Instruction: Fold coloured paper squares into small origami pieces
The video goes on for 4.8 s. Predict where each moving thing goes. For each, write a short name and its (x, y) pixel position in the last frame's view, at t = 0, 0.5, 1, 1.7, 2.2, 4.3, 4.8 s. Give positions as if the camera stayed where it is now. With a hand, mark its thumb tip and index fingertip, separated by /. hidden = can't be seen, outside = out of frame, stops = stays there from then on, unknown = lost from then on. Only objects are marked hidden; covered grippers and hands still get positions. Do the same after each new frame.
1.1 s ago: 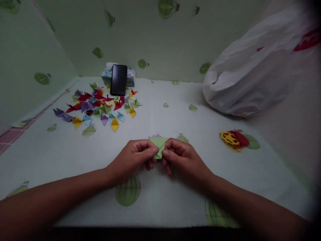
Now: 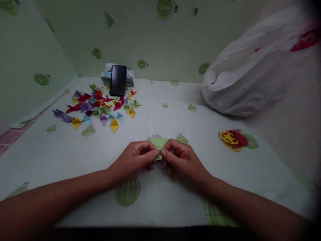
small folded green origami paper: (160, 154) (163, 155) (160, 154) (159, 151) (160, 155) (197, 7) (165, 60)
left hand: (162, 152)/(158, 160) (163, 153)/(160, 163) (163, 150)/(156, 159) (161, 148)/(157, 152) (163, 157)/(158, 159) (268, 136)/(219, 116) unknown
right hand: (159, 151)/(168, 158) (163, 148)/(168, 158) (162, 148)/(167, 157) (161, 149)/(166, 158) (162, 151)/(167, 159) (193, 33)/(187, 49) unknown

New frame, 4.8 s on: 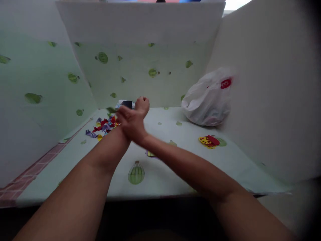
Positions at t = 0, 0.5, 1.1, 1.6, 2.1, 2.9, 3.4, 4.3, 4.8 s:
small folded green origami paper: (154, 100) (147, 113) (154, 138) stops

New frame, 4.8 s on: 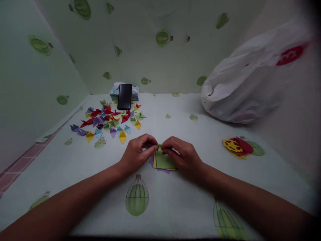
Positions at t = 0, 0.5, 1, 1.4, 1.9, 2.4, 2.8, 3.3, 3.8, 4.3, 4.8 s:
left hand: (156, 147)/(156, 146) (157, 148)/(158, 150) (160, 152)/(160, 150) (160, 150)/(161, 150) (162, 152)/(161, 149) (161, 151)/(161, 150) (161, 149)/(159, 151) (161, 150)/(157, 147) (161, 148)/(159, 149) (159, 145)/(156, 147) (161, 149)/(158, 149)

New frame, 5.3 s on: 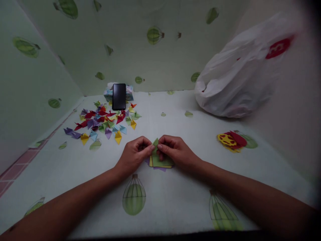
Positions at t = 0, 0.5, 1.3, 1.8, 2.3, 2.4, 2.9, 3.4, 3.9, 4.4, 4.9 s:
right hand: (157, 146)/(160, 151) (157, 148)/(159, 150) (158, 146)/(161, 148) (157, 146)/(161, 148) (157, 147)/(160, 149) (157, 147)/(160, 150) (161, 151)/(165, 152) (160, 143)/(162, 144) (160, 146)/(160, 147) (160, 147)/(162, 150) (158, 144)/(160, 148)

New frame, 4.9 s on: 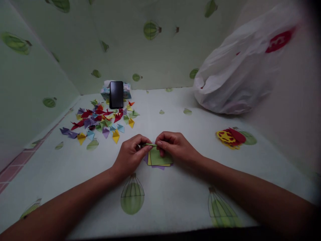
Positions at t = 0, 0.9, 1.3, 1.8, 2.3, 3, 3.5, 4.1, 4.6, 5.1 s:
small folded green origami paper: (151, 145) (153, 144) (153, 146) (153, 149) (153, 152) (153, 148) (153, 145) (151, 151) (155, 148) (154, 148)
left hand: (150, 146)/(150, 147) (153, 145)/(151, 147) (153, 146)/(150, 150) (154, 146)/(150, 152) (155, 148)/(150, 158) (152, 146)/(151, 151) (152, 145)/(151, 150) (151, 142)/(149, 151) (154, 149)/(152, 154) (155, 149)/(151, 155)
right hand: (156, 142)/(158, 146) (157, 145)/(158, 148) (154, 146)/(158, 151) (154, 148)/(158, 153) (154, 149)/(161, 154) (155, 147)/(157, 151) (153, 150)/(161, 154) (152, 152)/(159, 159) (153, 146)/(159, 152) (154, 145)/(161, 153)

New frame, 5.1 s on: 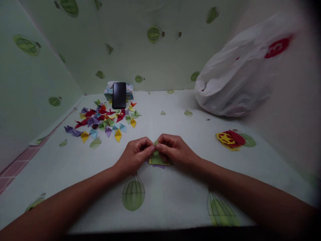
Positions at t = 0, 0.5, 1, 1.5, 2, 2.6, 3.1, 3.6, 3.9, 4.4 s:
small folded green origami paper: (155, 147) (153, 140) (154, 143) (154, 144) (156, 144) (155, 144) (155, 146) (155, 146) (155, 147) (156, 139)
left hand: (156, 148)/(153, 154) (153, 143)/(152, 144) (154, 145)/(154, 148) (152, 145)/(153, 146) (151, 146)/(155, 146) (152, 145)/(154, 147) (152, 146)/(153, 150) (152, 146)/(152, 149) (152, 146)/(152, 150) (150, 143)/(152, 146)
right hand: (156, 144)/(162, 152) (157, 142)/(161, 147) (158, 144)/(162, 148) (157, 145)/(157, 146) (156, 144)/(160, 145) (157, 146)/(158, 148) (156, 148)/(158, 151) (157, 147)/(158, 152) (158, 148)/(159, 152) (159, 140)/(162, 143)

